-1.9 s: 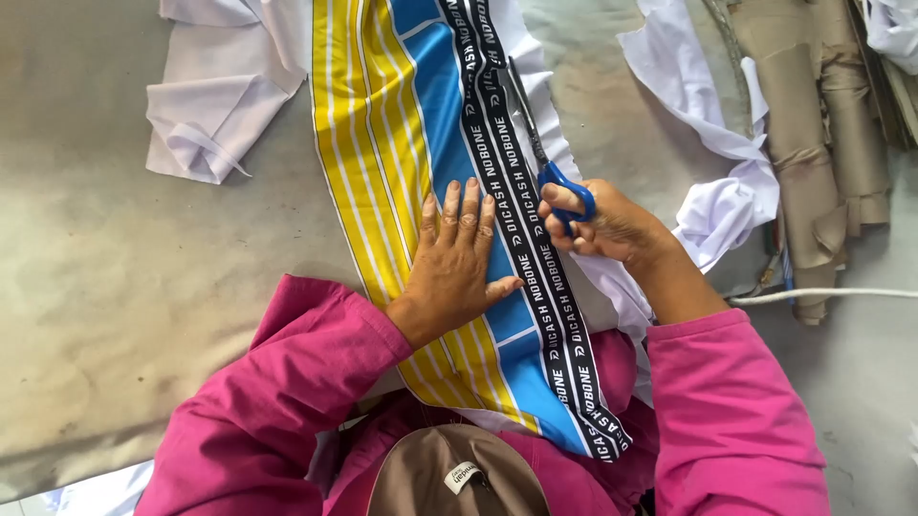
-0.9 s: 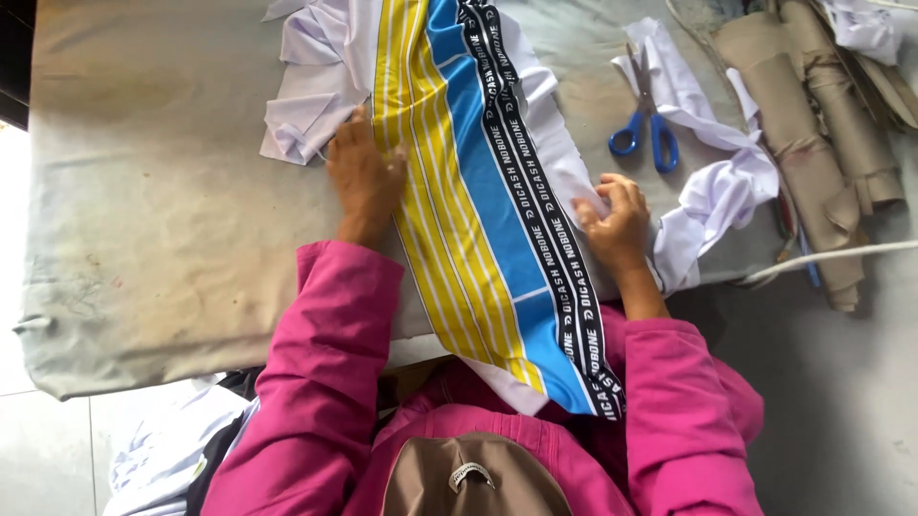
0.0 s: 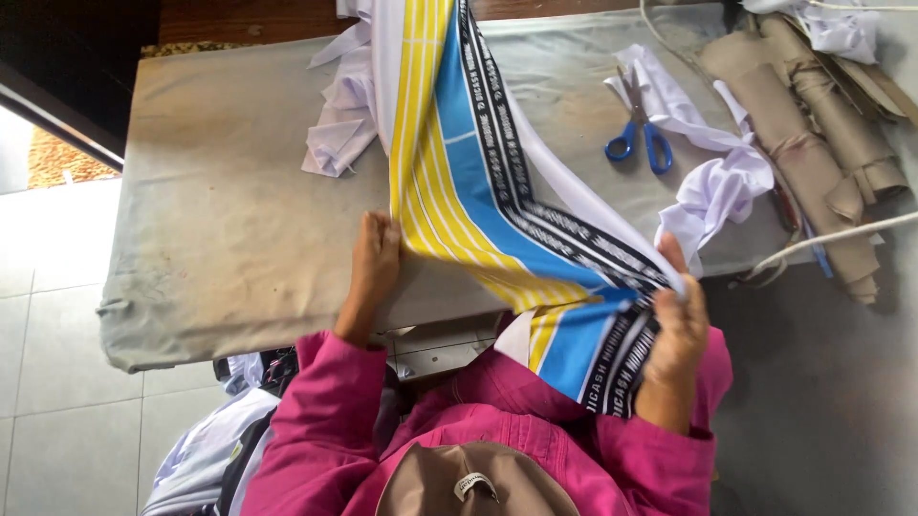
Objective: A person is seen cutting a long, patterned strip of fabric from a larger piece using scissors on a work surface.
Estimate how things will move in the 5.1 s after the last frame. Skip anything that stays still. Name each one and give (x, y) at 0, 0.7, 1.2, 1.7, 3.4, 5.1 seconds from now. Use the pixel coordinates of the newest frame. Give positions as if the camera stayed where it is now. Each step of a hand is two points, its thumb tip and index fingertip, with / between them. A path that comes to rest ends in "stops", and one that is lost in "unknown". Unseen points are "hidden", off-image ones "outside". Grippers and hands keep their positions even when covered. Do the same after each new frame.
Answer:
white fabric with yellow, blue and black stripes: (466, 193) (454, 211) (401, 212) (362, 230) (518, 201) (507, 216)
left hand: (391, 223)/(390, 226) (383, 87)/(369, 102) (238, 103)/(236, 105) (325, 86)/(330, 92) (517, 114)/(521, 96) unknown
right hand: (661, 288)/(660, 261) (590, 349)/(592, 365) (594, 346)/(589, 361) (591, 371)/(588, 379) (700, 431)/(697, 427) (654, 268)/(658, 261)

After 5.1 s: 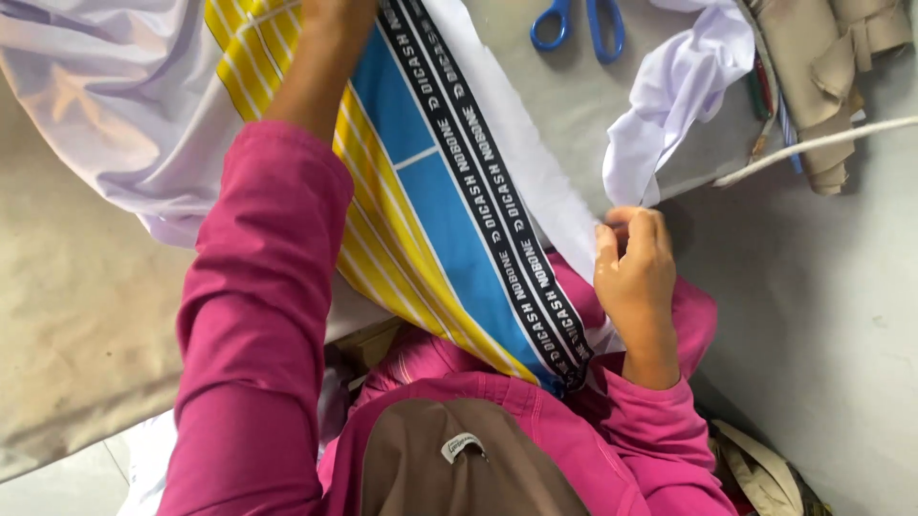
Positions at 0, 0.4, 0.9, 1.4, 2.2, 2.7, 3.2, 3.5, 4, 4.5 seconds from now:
blue-handled scissors: (578, 11) (578, 11) (588, 45) (589, 265) (554, 250) (546, 240) (548, 245) (536, 224) (529, 218) (512, 193)
white fabric with yellow, blue and black stripes: (409, 179) (383, 129) (378, 139) (387, 160) (385, 175) (381, 179) stops
right hand: (607, 226)/(613, 217) (562, 26)/(607, 14) (608, 88)/(591, 103) (619, 304)/(606, 326) (576, 279)/(565, 300) (564, 271)/(560, 289) (562, 277)/(566, 294) (553, 252)/(550, 273) (544, 250)/(549, 268) (530, 216)/(531, 244)

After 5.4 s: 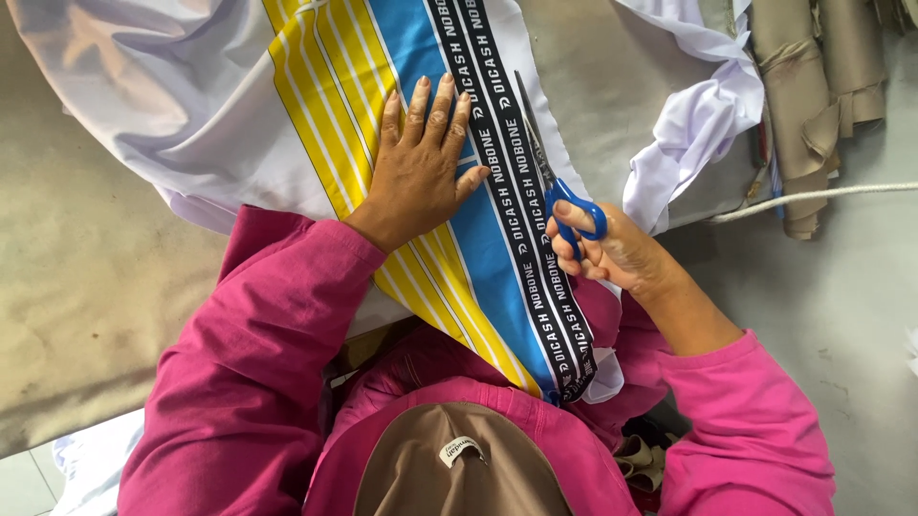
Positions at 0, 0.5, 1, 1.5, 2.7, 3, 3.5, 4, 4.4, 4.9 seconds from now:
blue-handled scissors: (551, 181) (551, 177) (544, 159) (540, 152) (527, 111) (540, 114) (603, 44) stops
white fabric with yellow, blue and black stripes: (409, 172) (408, 173) (407, 173) (405, 173) (401, 171) (402, 168) (386, 145) (387, 132) (386, 157) (392, 154)
left hand: (489, 168)/(468, 94) (489, 169)/(467, 95) (489, 168)/(468, 94) (489, 167)/(467, 93) (489, 168)/(467, 94) (490, 167)/(467, 93) (455, 146)/(436, 106) (399, 147)/(390, 140) (448, 273)/(426, 268) outside/(372, 61)
right hand: (558, 204)/(551, 231) (552, 203)/(553, 227) (547, 184)/(544, 211) (535, 178)/(541, 201) (518, 130)/(524, 161) (530, 138)/(540, 161) (580, 177)/(592, 167) (542, 276)/(565, 251) (634, 345)/(641, 308) (622, 361)/(618, 333)

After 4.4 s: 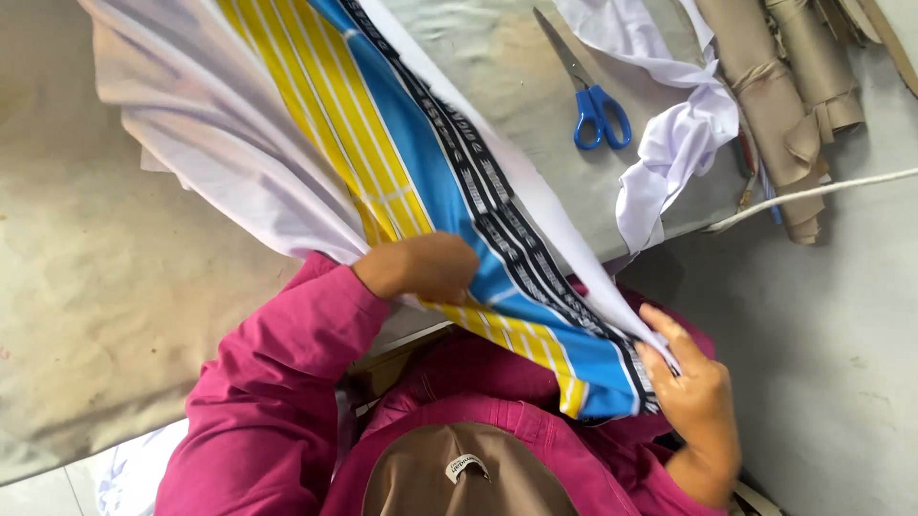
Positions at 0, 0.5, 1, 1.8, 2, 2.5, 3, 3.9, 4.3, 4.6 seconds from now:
blue-handled scissors: (585, 86) (585, 86) (585, 86) (585, 86) (593, 89) (602, 225) (589, 272) (565, 253) (554, 233) (552, 235)
white fabric with yellow, blue and black stripes: (402, 193) (406, 191) (420, 191) (421, 178) (417, 181) (415, 193) (415, 198) stops
left hand: (460, 292)/(440, 290) (416, 65)/(388, 117) (410, 7)/(407, 17) (512, 204)/(494, 148) (512, 201)/(494, 146) (506, 199)/(482, 143) stops
right hand: (640, 352)/(643, 316) (633, 372)/(627, 345) (636, 382)/(633, 355) (551, 217)/(553, 194) (595, 132)/(617, 122) (618, 248)/(611, 270) (612, 290)/(598, 319) (573, 274)/(572, 295) (559, 251)/(556, 277) (555, 248)/(555, 273)

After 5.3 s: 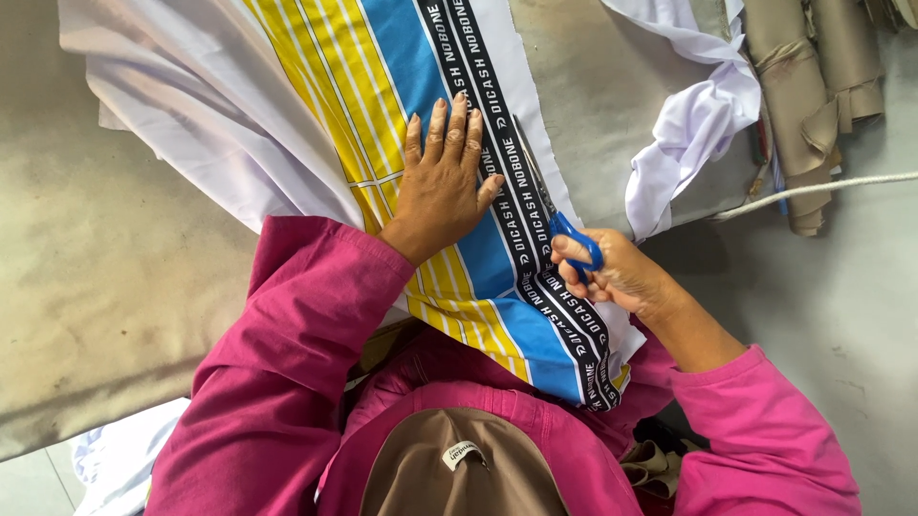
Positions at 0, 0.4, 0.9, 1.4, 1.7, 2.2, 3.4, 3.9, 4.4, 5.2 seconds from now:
blue-handled scissors: (554, 214) (544, 185) (543, 188) (532, 157) (533, 159) (530, 150) (510, 108) (504, 90) (499, 73) (612, 28)
white fabric with yellow, blue and black stripes: (402, 172) (402, 170) (401, 171) (400, 172) (398, 174) (399, 171) (398, 170) (398, 170) (399, 169) (386, 152)
right hand: (554, 233)/(555, 256) (546, 203)/(541, 231) (541, 208)/(545, 230) (533, 173)/(530, 206) (532, 179)/(535, 208) (529, 167)/(529, 200) (504, 123)/(513, 159) (497, 107)/(507, 143) (493, 89)/(503, 125) (580, 127)/(592, 115)

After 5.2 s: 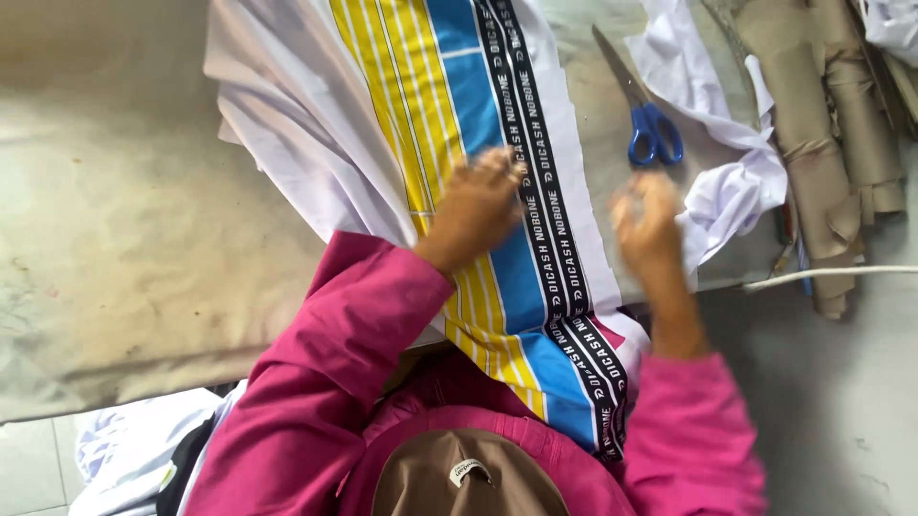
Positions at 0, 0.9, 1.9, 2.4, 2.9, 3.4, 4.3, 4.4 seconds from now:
blue-handled scissors: (641, 105) (641, 105) (641, 105) (641, 105) (641, 105) (641, 105) (648, 132) (646, 149)
white fabric with yellow, blue and black stripes: (445, 193) (412, 239) (406, 275) (412, 237) (447, 242) (424, 225) (424, 215) (415, 215)
left hand: (516, 197)/(508, 147) (121, 314)/(129, 328) (204, 164)/(204, 177) unknown
right hand: (620, 193)/(632, 184) (773, 373)/(779, 367) (689, 441)/(694, 437) (648, 493)/(645, 486) (664, 480)/(668, 443) (539, 377)/(551, 367) (646, 160)/(659, 154) (643, 172)/(645, 177)

